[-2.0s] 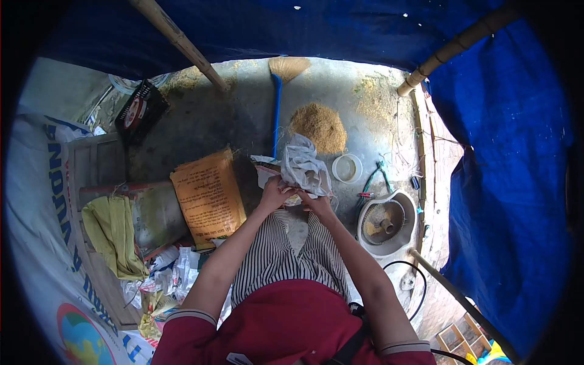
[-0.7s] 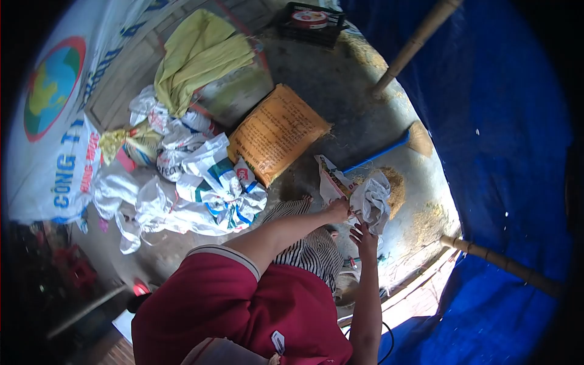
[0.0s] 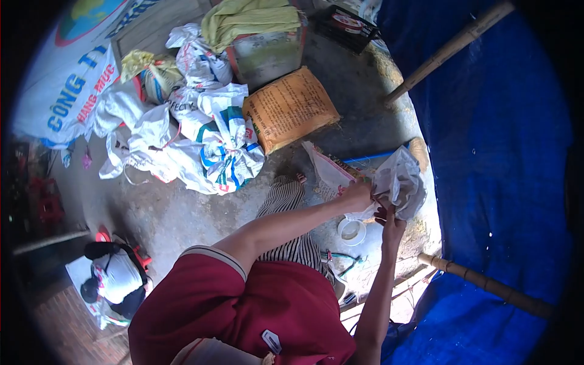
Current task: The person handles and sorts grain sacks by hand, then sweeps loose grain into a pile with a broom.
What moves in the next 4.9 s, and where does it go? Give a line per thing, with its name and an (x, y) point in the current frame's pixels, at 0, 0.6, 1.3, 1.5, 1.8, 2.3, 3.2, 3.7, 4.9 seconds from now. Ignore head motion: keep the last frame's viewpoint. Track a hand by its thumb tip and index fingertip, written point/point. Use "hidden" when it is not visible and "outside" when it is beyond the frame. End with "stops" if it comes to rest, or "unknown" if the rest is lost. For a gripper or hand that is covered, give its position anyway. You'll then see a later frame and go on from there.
white printed woven sack: (370, 187) (315, 191) (180, 213) (156, 212) (143, 198) (155, 173) stops
left hand: (370, 198)/(367, 192) (303, 223)/(298, 219) (149, 240)/(150, 239) (124, 239)/(124, 237) (109, 212)/(108, 208) (143, 198)/(143, 194) (178, 221)/(178, 207) (220, 211)/(217, 200) (321, 96)/(322, 84)
right hand: (392, 204)/(385, 203) (324, 225)/(323, 220) (140, 248)/(154, 240) (116, 246)/(129, 242) (117, 238)/(120, 229) (129, 223)/(134, 217) (182, 210)/(180, 208) (235, 188)/(230, 186) (379, 113)/(368, 112)

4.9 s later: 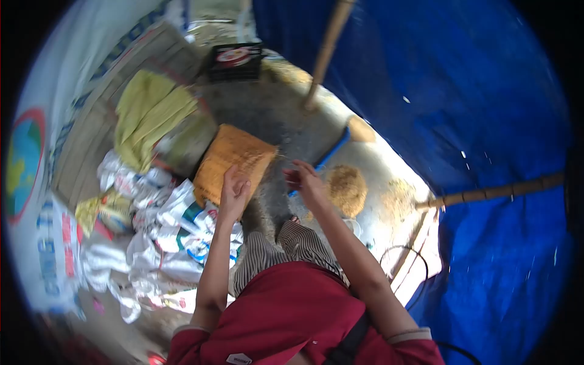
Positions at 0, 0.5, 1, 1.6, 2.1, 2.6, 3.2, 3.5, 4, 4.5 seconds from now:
empty yellow-green woven sack: (149, 114) (149, 114) (149, 114) (149, 114) (149, 114) (149, 113) (148, 104) (156, 88) (157, 94) (192, 103)
left hand: (249, 187)/(243, 174) (301, 135)/(291, 124) (338, 108)/(344, 107) (355, 130)/(349, 116) (261, 151)/(253, 142) (145, 118)/(135, 119) (115, 101)/(116, 99) (115, 105)/(114, 100) (129, 94)/(121, 93) (157, 96)/(149, 72)
right hand: (302, 164)/(293, 167) (328, 127)/(310, 124) (353, 125)/(355, 121) (373, 121)/(345, 111) (314, 116)/(304, 113) (234, 78)/(228, 80) (184, 94)/(181, 98) (194, 96)/(190, 100) (158, 106)/(172, 96) (170, 96)/(171, 86)

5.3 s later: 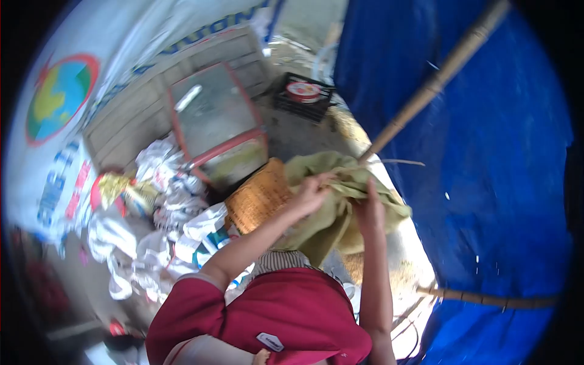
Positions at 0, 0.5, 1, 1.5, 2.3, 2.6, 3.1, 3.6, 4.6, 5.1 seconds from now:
empty yellow-green woven sack: (339, 201) (302, 203) (276, 189) (296, 166) (325, 178) (326, 181) (353, 183) (393, 236) (408, 287) (404, 280)
thin bamboo tie strips: (370, 164) (349, 180) (310, 171) (215, 108) (209, 132) (215, 128) stops
left hand: (327, 192)/(334, 180) (320, 215)/(318, 198) (274, 205)/(275, 194) (196, 109)/(211, 112) (189, 130)/(192, 131) (213, 130)/(213, 129) (316, 183)/(320, 178) (363, 230)/(365, 224) (475, 264)/(472, 263) (412, 217)/(416, 207)
right hand: (370, 181)/(359, 180) (336, 188)/(337, 180) (312, 171)/(310, 166) (346, 159)/(343, 156) (351, 152)/(351, 153) (367, 158)/(363, 159) (416, 186)/(398, 171) (444, 252)/(435, 232) (418, 322)/(420, 318) (444, 323)/(442, 321)

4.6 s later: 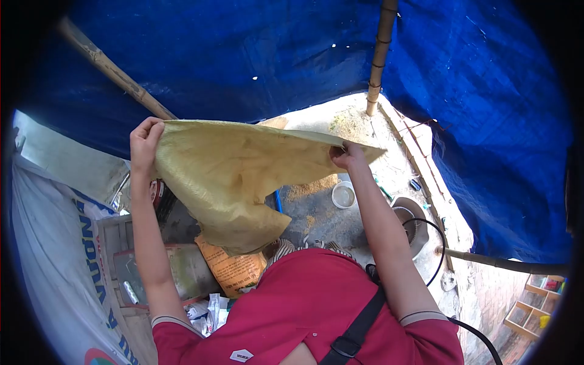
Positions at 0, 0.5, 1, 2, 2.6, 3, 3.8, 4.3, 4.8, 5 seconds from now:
empty yellow-green woven sack: (239, 173) (239, 173) (250, 149) (212, 193) (261, 190) (246, 201) (233, 185) (246, 186) (251, 191) (236, 200)
left hand: (164, 124)/(166, 127) (164, 174)/(161, 166) (166, 158)/(168, 160) (195, 126)/(197, 123) (239, 182)/(244, 178) (188, 179)/(195, 178) (177, 164)/(189, 159) (191, 173)/(175, 170) (193, 183)/(199, 180) (177, 175)/(185, 172)
right hand: (343, 140)/(337, 138) (342, 107)/(340, 109) (365, 102)/(361, 103) (213, 167)/(222, 150) (260, 148)/(257, 158) (287, 154)/(277, 163) (279, 172)/(283, 155) (283, 159)/(275, 156) (277, 151)/(271, 156) (276, 158)/(273, 165)

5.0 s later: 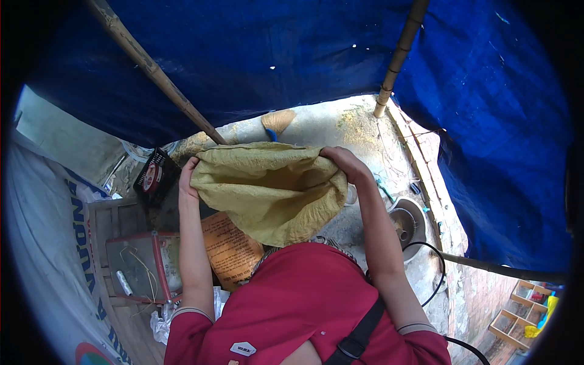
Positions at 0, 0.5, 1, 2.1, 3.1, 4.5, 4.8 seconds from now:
empty yellow-green woven sack: (271, 190) (281, 201) (271, 183) (239, 169) (256, 195) (260, 193) (251, 185)
left hand: (201, 158)/(210, 156) (280, 171)/(280, 155) (248, 149)/(246, 141) (167, 130)/(176, 127) (193, 154)/(196, 151) (222, 147)/(231, 152) (185, 136)/(196, 133)
right hand: (323, 151)/(316, 157) (307, 146)/(302, 150) (313, 163)/(314, 144) (293, 200)/(294, 190) (316, 152)/(308, 160) (269, 174)/(275, 157) (287, 187)/(290, 168)

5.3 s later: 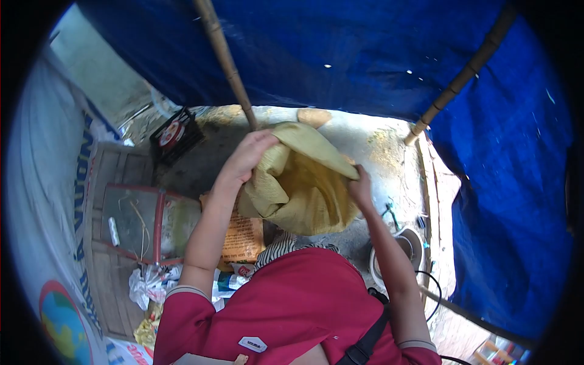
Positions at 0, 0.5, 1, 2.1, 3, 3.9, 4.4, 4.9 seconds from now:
empty yellow-green woven sack: (299, 181) (304, 207) (300, 198) (259, 168) (242, 164) (260, 180) stops
left hand: (277, 136)/(286, 137) (282, 195)/(284, 169) (268, 162)/(278, 167) (206, 132)/(210, 129) (244, 156)/(241, 145) (310, 182)/(310, 177) (323, 196)/(323, 192) (309, 180)/(310, 177)
right hand: (346, 174)/(350, 164) (323, 190)/(313, 186) (309, 157)/(320, 143) (293, 141)/(299, 138) (330, 185)/(327, 185) (368, 212)/(363, 209) (371, 217)/(366, 213) (346, 215)/(342, 211)

